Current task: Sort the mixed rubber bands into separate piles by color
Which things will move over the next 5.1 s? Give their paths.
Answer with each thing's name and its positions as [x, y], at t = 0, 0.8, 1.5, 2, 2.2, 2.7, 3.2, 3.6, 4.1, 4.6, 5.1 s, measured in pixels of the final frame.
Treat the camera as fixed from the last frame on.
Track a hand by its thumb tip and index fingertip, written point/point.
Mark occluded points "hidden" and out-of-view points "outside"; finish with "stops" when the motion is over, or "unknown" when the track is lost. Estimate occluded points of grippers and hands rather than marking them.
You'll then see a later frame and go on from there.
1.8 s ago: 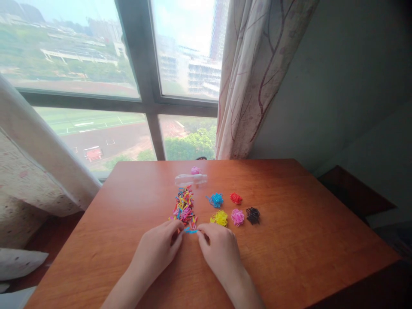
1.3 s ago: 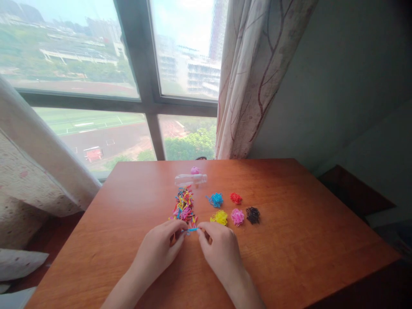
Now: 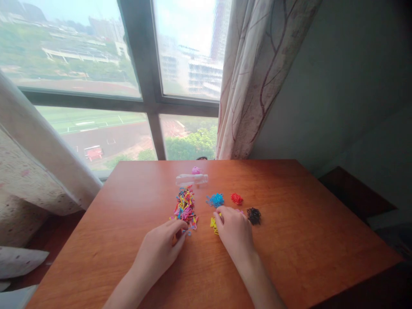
blue rubber band: [189, 231] [211, 198] hidden hidden hidden hidden hidden hidden hidden hidden hidden
pink rubber band: hidden hidden [192, 224] [192, 225] [194, 224] [204, 225] [193, 237] [209, 235] [242, 217] hidden hidden
red rubber band: hidden hidden hidden hidden hidden [203, 223] [191, 235] [193, 240] [195, 236] [193, 234] [211, 220]
left hand: [184, 233]/[187, 235] [206, 198]/[204, 202] [184, 216]/[183, 217] [180, 233]/[183, 235] [180, 234]/[184, 234] [182, 235]/[186, 233] [191, 238]/[191, 242] [191, 240]/[192, 244] [193, 239]/[191, 244] [190, 237]/[190, 240] [206, 221]/[208, 226]
right hand: [218, 214]/[217, 219] [198, 257]/[194, 265] [199, 253]/[194, 255] [199, 231]/[196, 231] [199, 229]/[195, 230] [208, 232]/[203, 234] [196, 241]/[194, 245] [213, 235]/[211, 240] [245, 220]/[243, 221] [241, 218]/[237, 217] [226, 237]/[221, 236]

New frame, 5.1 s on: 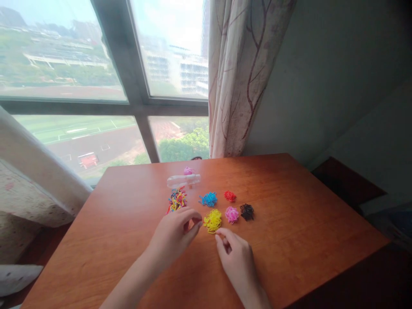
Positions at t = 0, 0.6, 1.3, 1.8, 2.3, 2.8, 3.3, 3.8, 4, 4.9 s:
red rubber band: [203, 221] [229, 192] hidden hidden hidden hidden hidden hidden hidden hidden
blue rubber band: [179, 235] [179, 235] [179, 235] [178, 236] [203, 204] [204, 202] hidden hidden hidden hidden
red rubber band: hidden hidden hidden hidden [188, 228] [188, 228] [189, 229] [189, 236] [189, 236] [208, 221]
left hand: [199, 222]/[200, 227] [228, 193]/[227, 195] [176, 219]/[177, 221] [172, 231]/[174, 231] [171, 231]/[174, 232] [169, 232]/[172, 235] [170, 237]/[174, 237] [172, 238]/[176, 242] [172, 238]/[176, 243] [174, 239]/[179, 239]
right hand: [220, 236]/[215, 235] [215, 242]/[208, 242] [202, 248]/[198, 248] [186, 240]/[184, 238] [207, 210]/[206, 210] [208, 207]/[208, 207] [194, 234]/[192, 235] [195, 241]/[190, 242] [195, 243]/[190, 244] [213, 224]/[209, 224]

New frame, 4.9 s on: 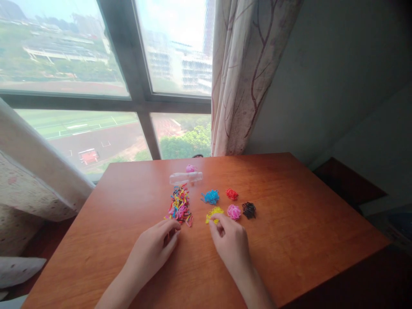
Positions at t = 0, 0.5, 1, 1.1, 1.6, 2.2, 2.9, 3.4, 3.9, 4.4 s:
red rubber band: [210, 218] [231, 194] hidden hidden hidden hidden hidden hidden hidden hidden
pink rubber band: [189, 224] [189, 224] [189, 224] [189, 224] [190, 227] [186, 232] [185, 231] [186, 231] [203, 227] [235, 210]
right hand: [215, 221]/[211, 221] [234, 195]/[234, 195] [212, 219]/[210, 219] [202, 227]/[200, 228] [195, 230]/[192, 231] [194, 238]/[189, 236] [193, 236]/[188, 235] [192, 235]/[188, 234] [210, 230]/[207, 235] [239, 213]/[238, 214]

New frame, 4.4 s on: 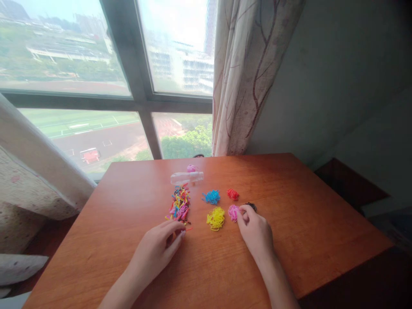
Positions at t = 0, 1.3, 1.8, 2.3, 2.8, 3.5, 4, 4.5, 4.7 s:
red rubber band: [188, 228] [230, 190] hidden hidden hidden hidden hidden hidden hidden
blue rubber band: [182, 232] [182, 232] [182, 232] [182, 232] [180, 233] [205, 204] [206, 199] hidden hidden
left hand: [182, 233]/[186, 234] [230, 192]/[227, 194] [212, 198]/[209, 200] [171, 221]/[172, 220] [171, 223]/[174, 225] [175, 228]/[179, 234] [175, 230]/[179, 234] [166, 217]/[168, 215] [171, 221]/[174, 219]
right hand: [240, 213]/[239, 214] [213, 240]/[208, 239] [214, 241]/[207, 240] [205, 244]/[201, 240] [188, 234]/[186, 231] [208, 210]/[206, 212] [211, 202]/[212, 204] [191, 236]/[193, 220] [188, 235]/[189, 220]

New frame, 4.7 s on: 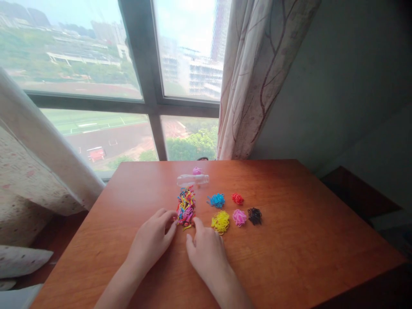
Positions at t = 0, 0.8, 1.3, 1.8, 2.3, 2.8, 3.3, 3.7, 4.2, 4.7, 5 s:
red rubber band: hidden [192, 232] [189, 232] [195, 236] [241, 201] [243, 198] [245, 198] [249, 201] [245, 202] [245, 202] hidden
left hand: [176, 221]/[179, 220] [176, 226]/[180, 228] [177, 228]/[180, 231] [178, 228]/[180, 231] [177, 228]/[181, 230] [177, 228]/[181, 230] [177, 228]/[180, 228] [175, 230]/[176, 235] [175, 230]/[177, 234] [175, 231]/[178, 236] [177, 237]/[176, 240]
right hand: [192, 237]/[194, 222] [196, 238]/[193, 237] [193, 236]/[190, 238] [200, 238]/[196, 238] [242, 205]/[242, 207] [247, 197]/[247, 200] [248, 198]/[247, 200] [253, 201]/[251, 203] [252, 204]/[246, 204] [251, 202]/[246, 204] [231, 217]/[224, 217]

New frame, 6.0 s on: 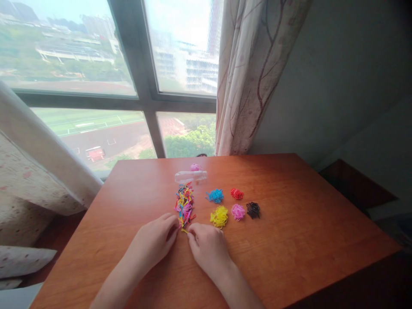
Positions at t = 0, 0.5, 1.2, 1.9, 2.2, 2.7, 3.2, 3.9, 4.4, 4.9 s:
yellow rubber band: [185, 231] [186, 231] [187, 228] [220, 220] [218, 223] hidden hidden hidden hidden hidden
pink rubber band: hidden [179, 223] [179, 220] [182, 221] [183, 221] [202, 231] [204, 233] [239, 215] hidden hidden
left hand: [173, 229]/[176, 234] [176, 225]/[178, 231] [175, 222]/[176, 226] [176, 225]/[180, 227] [181, 223]/[183, 226] [199, 232]/[199, 238] [199, 233]/[199, 238] [199, 231]/[198, 239] [190, 224]/[189, 229] [182, 224]/[182, 225]
right hand: [193, 235]/[190, 237] [194, 236]/[191, 239] [195, 233]/[191, 235] [223, 222]/[220, 224] [221, 225]/[218, 229] [208, 235]/[205, 233] [208, 237]/[204, 236] [242, 217]/[241, 218] [237, 218]/[237, 225] [200, 234]/[200, 242]

